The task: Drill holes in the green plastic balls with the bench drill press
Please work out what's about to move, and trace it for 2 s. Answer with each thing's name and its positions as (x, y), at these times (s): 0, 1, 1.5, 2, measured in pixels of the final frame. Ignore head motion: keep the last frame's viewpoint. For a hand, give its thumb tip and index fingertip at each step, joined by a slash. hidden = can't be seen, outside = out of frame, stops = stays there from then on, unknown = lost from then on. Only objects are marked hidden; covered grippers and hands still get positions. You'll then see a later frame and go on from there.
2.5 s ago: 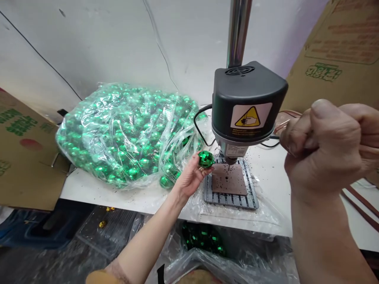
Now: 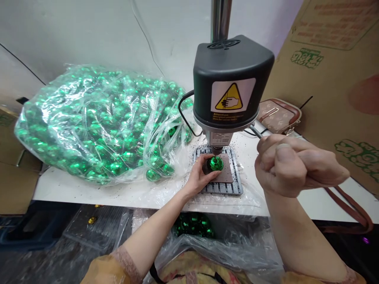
metal drill press feed lever: (256, 132) (260, 122) stops
left hand: (222, 171)/(213, 158) (221, 172)/(209, 161) (202, 197)/(205, 188) unknown
right hand: (271, 144)/(294, 172) (287, 68)/(295, 119) (290, 66)/(295, 118) (293, 71)/(299, 129)

